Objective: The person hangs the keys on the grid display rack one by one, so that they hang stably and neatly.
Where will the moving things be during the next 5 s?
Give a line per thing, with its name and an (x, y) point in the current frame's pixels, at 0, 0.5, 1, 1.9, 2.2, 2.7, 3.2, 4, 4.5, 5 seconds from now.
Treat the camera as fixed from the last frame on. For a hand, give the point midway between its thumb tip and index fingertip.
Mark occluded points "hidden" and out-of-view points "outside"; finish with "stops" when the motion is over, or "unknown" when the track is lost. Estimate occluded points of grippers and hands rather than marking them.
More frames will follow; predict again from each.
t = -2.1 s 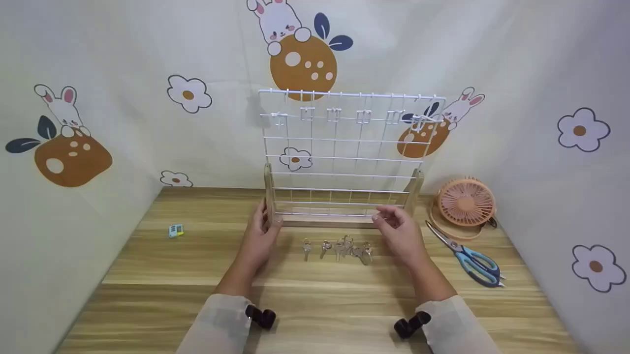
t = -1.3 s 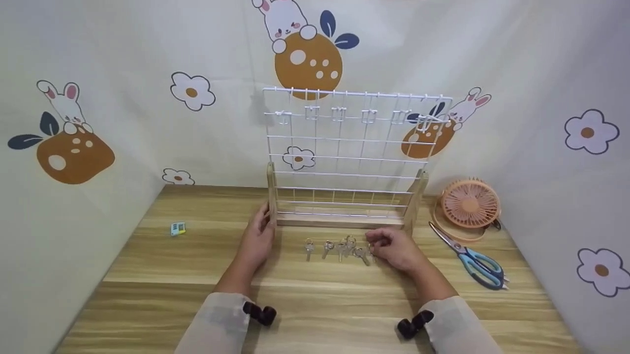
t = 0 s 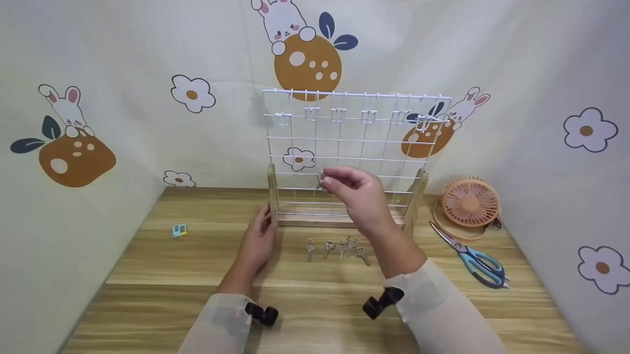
small silver key on ring: (320, 184) (274, 130) (285, 124) stops
right hand: (320, 180) (277, 123) (293, 140) (359, 226) (355, 241) (353, 253) (353, 257) (352, 262) (354, 262) (348, 244)

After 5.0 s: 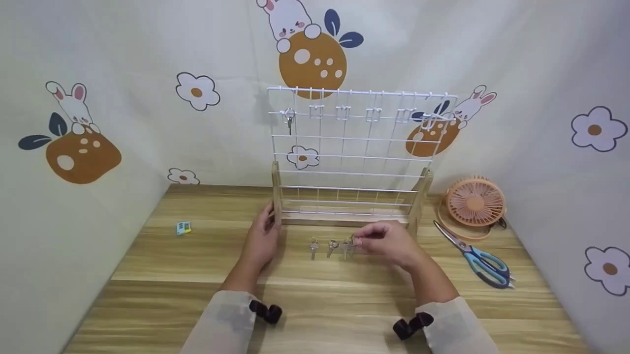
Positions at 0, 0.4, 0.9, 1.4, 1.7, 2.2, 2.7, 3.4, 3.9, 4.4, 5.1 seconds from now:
large dark square-headed key: (354, 245) (332, 189) (314, 129) (315, 127) (314, 122) stops
round-headed silver key on ring: (353, 243) (353, 243) (353, 243) (353, 243) (353, 243) (353, 243) (353, 243) (353, 241) (357, 239) (358, 214) (344, 126)
right hand: (351, 243) (334, 184) (319, 118) (317, 122) (335, 148) (365, 201) (358, 226) (350, 242) (356, 234) (357, 210) (348, 117)

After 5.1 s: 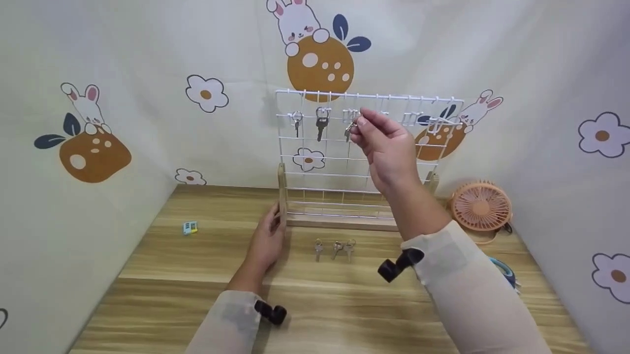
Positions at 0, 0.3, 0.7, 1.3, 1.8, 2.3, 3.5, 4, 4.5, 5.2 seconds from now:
long silver key on ring: (349, 250) (349, 250) (349, 250) (349, 250) (349, 250) (349, 250) (349, 247) (357, 227) (371, 196) (379, 129)
right hand: (355, 121) (352, 115) (352, 115) (353, 122) (359, 172) (358, 213) (348, 242) (356, 223) (377, 187) (388, 118)

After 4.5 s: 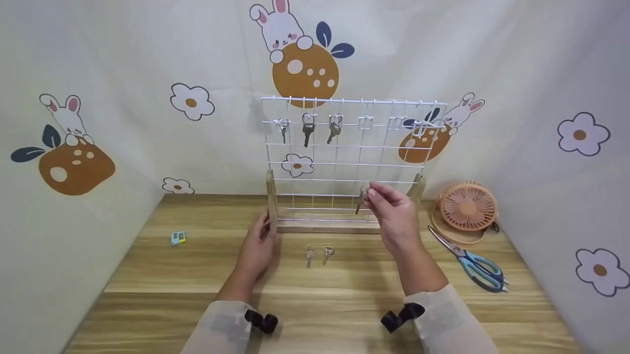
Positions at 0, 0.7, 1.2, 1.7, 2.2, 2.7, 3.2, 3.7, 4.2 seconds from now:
long silver key on ring: (360, 200) (366, 133) stops
right hand: (366, 191) (374, 123) (371, 139) (348, 185) (330, 222) (327, 241) (325, 254) (326, 251) (330, 238)

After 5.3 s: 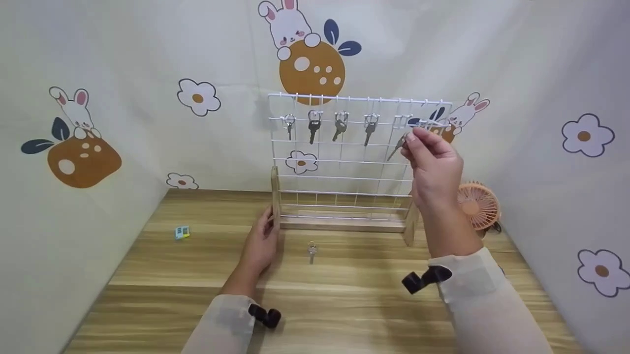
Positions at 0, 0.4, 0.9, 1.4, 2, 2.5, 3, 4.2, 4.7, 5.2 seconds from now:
dark metal key on ring: (399, 145) (405, 129) (399, 129) stops
short silver key on ring: (312, 253) (312, 253) (312, 253) (312, 253) (312, 253) (312, 253) (312, 253) (315, 239) (351, 205) (429, 156)
right hand: (405, 136) (409, 122) (406, 121) (369, 169) (317, 220) (311, 238) (305, 249) (309, 234) (350, 200) (433, 145)

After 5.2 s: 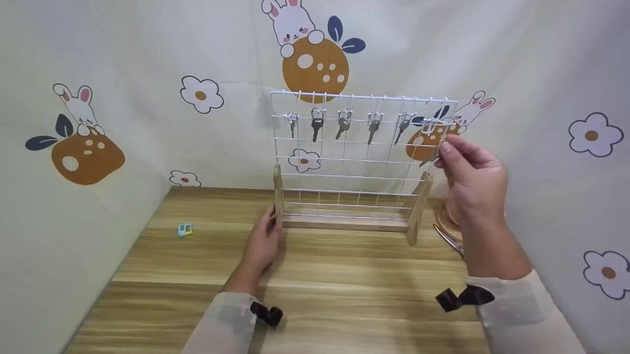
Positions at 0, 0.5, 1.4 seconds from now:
short silver key on ring: (433, 154) (447, 134) (427, 132)
right hand: (438, 143) (451, 123) (422, 183)

